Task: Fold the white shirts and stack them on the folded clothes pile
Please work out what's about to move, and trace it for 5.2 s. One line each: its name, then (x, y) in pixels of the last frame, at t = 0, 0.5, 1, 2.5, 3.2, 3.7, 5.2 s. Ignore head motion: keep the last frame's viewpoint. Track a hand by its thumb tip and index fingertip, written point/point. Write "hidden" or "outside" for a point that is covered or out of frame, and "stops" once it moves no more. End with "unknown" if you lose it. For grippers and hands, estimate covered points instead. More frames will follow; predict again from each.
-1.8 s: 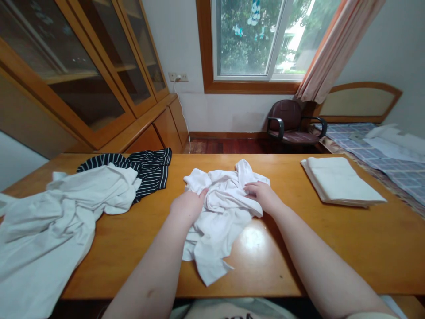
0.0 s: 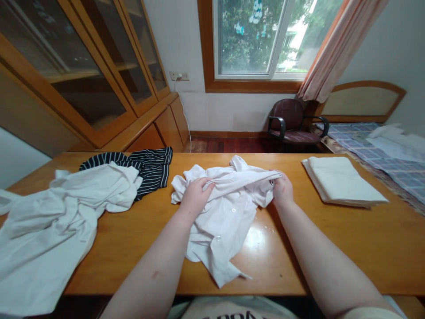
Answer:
left hand: (213, 184)/(215, 182) (237, 208)/(245, 199) (222, 201)/(228, 188) (214, 205)/(205, 187) (215, 198)/(203, 179) (210, 189)/(207, 186) (218, 195)/(217, 186)
right hand: (273, 175)/(270, 172) (240, 209)/(235, 184) (262, 183)/(261, 189) (249, 192)/(257, 184) (247, 194)/(253, 179) unknown

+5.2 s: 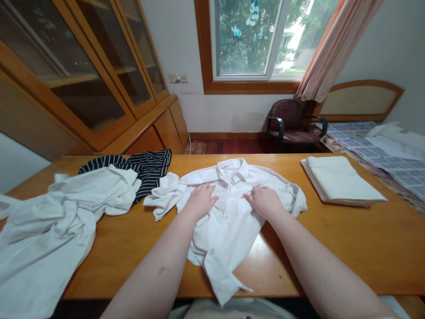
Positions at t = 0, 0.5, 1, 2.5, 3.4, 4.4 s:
white button-up shirt: (228, 213) (229, 205) (231, 196) (227, 185) stops
left hand: (216, 197)/(216, 188) (214, 200)/(211, 187) (211, 193)/(210, 191) (216, 196)/(212, 183) (193, 190)/(189, 192) (196, 176)/(197, 171)
right hand: (245, 194)/(254, 193) (250, 187)/(255, 192) (248, 188)/(253, 180) (249, 186)/(253, 179) (252, 181)/(240, 187) (257, 179)/(259, 183)

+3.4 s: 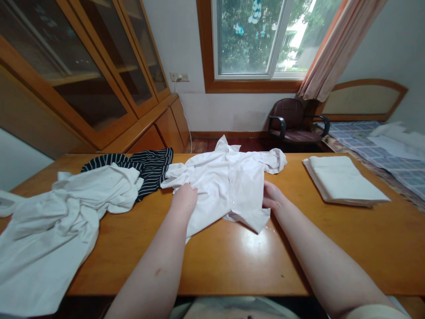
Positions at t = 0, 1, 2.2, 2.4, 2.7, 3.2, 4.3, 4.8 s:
left hand: (195, 189)/(191, 190) (198, 175)/(199, 170) (213, 210)/(210, 187) (212, 213)/(207, 185) (213, 214)/(206, 183) (211, 207)/(202, 179) unknown
right hand: (255, 180)/(242, 186) (259, 178)/(261, 182) (266, 178)/(273, 170) (254, 186)/(260, 172) (251, 188)/(256, 176) (251, 186)/(257, 176) (269, 179)/(267, 188) (284, 192)/(278, 191)

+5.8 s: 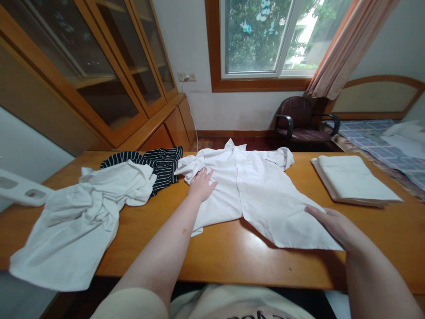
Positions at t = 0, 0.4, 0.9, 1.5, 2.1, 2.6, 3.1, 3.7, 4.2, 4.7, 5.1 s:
white button-up shirt: (240, 191) (239, 193) (241, 192) (241, 193) (242, 200) (243, 201) stops
right hand: (304, 207)/(304, 223) (300, 208)/(296, 214) (303, 213)/(300, 218) (304, 209)/(298, 209) (308, 213)/(307, 217) (293, 223)/(291, 218) (267, 246)/(266, 252) (267, 244)/(268, 247) (267, 240)/(265, 244) (301, 218)/(302, 219) (305, 213)/(294, 211)

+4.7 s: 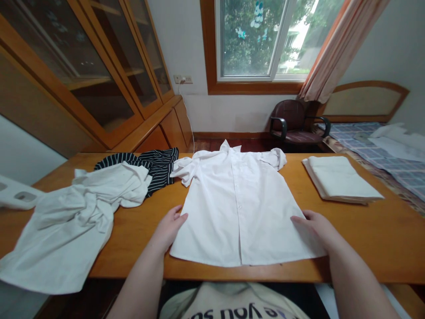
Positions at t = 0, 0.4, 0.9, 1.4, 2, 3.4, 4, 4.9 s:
white button-up shirt: (238, 202) (238, 202) (239, 202) (239, 202) (237, 191) (235, 184) (236, 184) (237, 206)
left hand: (187, 213)/(185, 207) (194, 215)/(193, 209) (192, 243)/(205, 223) (208, 236)/(213, 214) (197, 191)/(197, 194) (204, 183)/(201, 181) (211, 186)/(210, 183) (207, 254)/(212, 256)
right hand: (292, 216)/(293, 218) (294, 212)/(286, 210) (300, 219)/(291, 223) (290, 230)/(295, 204) (283, 190)/(282, 193) (278, 183)/(278, 180) (269, 185)/(270, 184) (292, 254)/(292, 263)

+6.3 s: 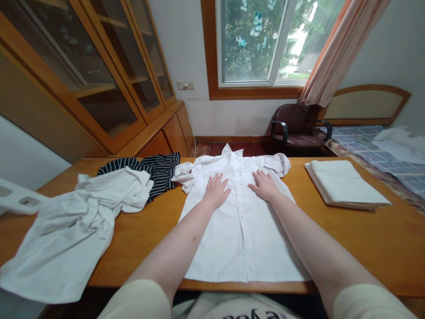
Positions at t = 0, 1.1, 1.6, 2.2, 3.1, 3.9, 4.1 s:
white button-up shirt: (239, 213) (241, 224) hidden hidden (236, 228) (234, 224) (234, 224)
left hand: (230, 188)/(228, 178) (232, 202)/(228, 188) unknown
right hand: (249, 184)/(253, 171) (250, 196)/(257, 181) unknown

